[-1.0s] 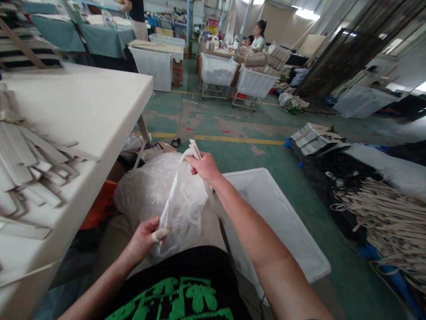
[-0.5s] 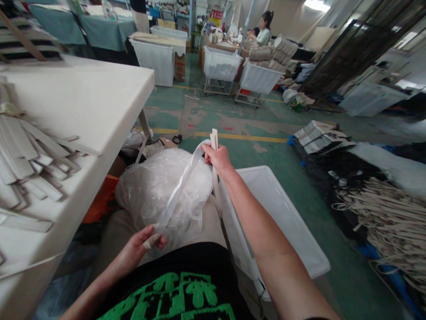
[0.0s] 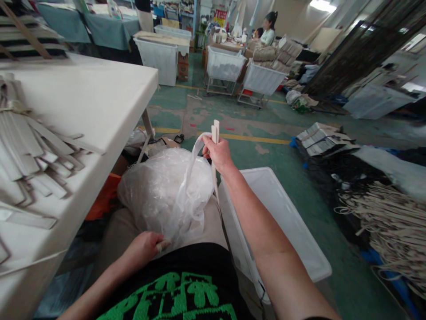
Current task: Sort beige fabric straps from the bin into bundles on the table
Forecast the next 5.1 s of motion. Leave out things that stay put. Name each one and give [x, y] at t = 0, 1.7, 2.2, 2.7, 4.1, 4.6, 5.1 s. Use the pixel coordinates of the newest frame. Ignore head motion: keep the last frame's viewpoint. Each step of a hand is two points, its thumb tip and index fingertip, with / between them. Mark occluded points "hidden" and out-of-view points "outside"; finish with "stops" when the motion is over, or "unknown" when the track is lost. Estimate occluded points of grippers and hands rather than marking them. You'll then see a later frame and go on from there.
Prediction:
beige fabric strap: [214, 178] [224, 243] [195, 221] [188, 210] hidden hidden [187, 222]
beige fabric strap: [216, 187] [223, 243] [226, 241] [232, 236] [195, 201] [210, 215] [227, 229]
clear plastic sleeve: [184, 188] hidden hidden hidden hidden hidden [180, 205]
right hand: [201, 137]/[201, 143] [170, 248]/[177, 247] [184, 232]/[187, 232] [186, 220]/[184, 223] [182, 204]/[175, 205] unknown

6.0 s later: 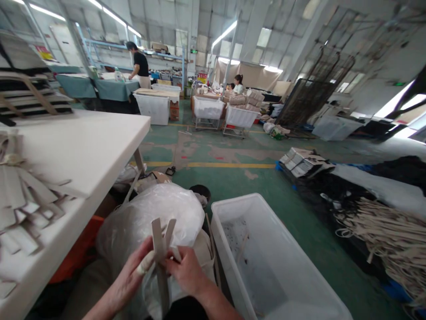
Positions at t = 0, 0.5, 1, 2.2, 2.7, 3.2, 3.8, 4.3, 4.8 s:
beige fabric strap: [160, 262] [172, 271] [195, 277] [246, 241] hidden hidden hidden hidden hidden
beige fabric strap: [176, 254] [182, 270] [238, 247] hidden hidden [243, 226] [196, 264] [198, 260] [209, 259]
clear plastic sleeve: [154, 289] [170, 287] [185, 285] [245, 243] hidden hidden hidden hidden hidden
left hand: [156, 253]/[164, 242] [180, 288]/[179, 305] [171, 294]/[177, 289] [150, 311]/[157, 301] [147, 299]/[152, 284] [140, 277]/[146, 267] [159, 273]/[151, 285] [179, 267]/[177, 277] [181, 283]/[181, 281]
right hand: [154, 264]/[157, 270] [163, 279]/[164, 281] [219, 242]/[219, 251] unknown

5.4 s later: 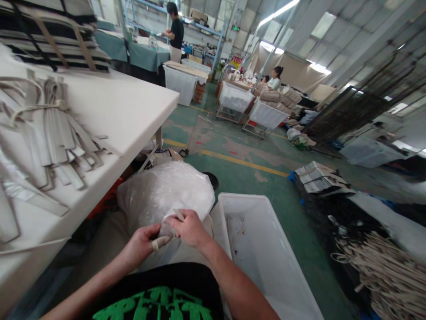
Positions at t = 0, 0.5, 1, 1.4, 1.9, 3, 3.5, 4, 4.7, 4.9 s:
beige fabric strap: [180, 215] [212, 194] [213, 191] [208, 182] [172, 237] [174, 233] [173, 223] [172, 213] [159, 220] [162, 219]
clear plastic sleeve: [169, 224] [180, 198] [185, 199] [156, 227] [165, 216] [170, 218] [162, 199] [154, 179] [141, 192] [150, 199]
left hand: [171, 241]/[168, 242] [162, 240]/[157, 247] unknown
right hand: [165, 218]/[168, 225] [197, 160]/[195, 165] [205, 153]/[202, 158] [194, 182]/[193, 187] [154, 248]/[154, 262] [153, 242]/[155, 251] unknown

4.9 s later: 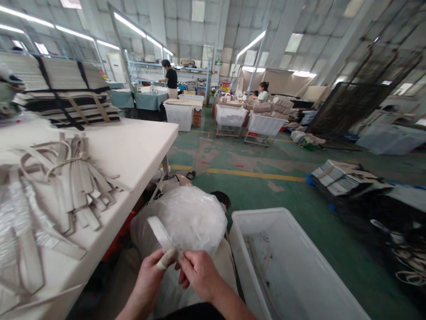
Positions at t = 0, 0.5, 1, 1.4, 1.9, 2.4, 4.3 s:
beige fabric strap: [172, 252] [174, 259] [175, 268] [182, 241] [202, 251] [196, 269] [197, 257]
clear plastic sleeve: [158, 231] [148, 225] [162, 230] [167, 199] [191, 230] [187, 230] [200, 279]
left hand: [168, 249]/[170, 253] [168, 249]/[172, 248] [167, 242]/[174, 243] [172, 197]/[173, 186] [191, 219]/[193, 220] [195, 234]/[196, 238] unknown
right hand: [178, 260]/[177, 276] [181, 266]/[183, 285] [182, 279]/[185, 297] [202, 271]/[197, 286] [214, 277]/[211, 258] outside/[190, 274] [195, 233]/[185, 230]

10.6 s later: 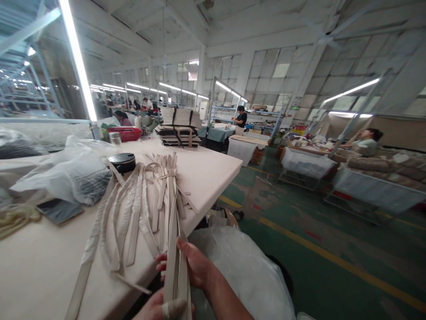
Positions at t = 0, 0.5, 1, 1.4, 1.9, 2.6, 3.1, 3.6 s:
bunch of beige fabric straps: [176, 258] [201, 273] outside outside outside outside outside outside
left hand: [184, 299]/[189, 299] [194, 253]/[207, 249] [252, 313]/[253, 318] outside outside outside [202, 310]/[198, 316] [181, 303]/[178, 306]
right hand: [181, 237]/[166, 251] outside outside outside outside outside outside outside

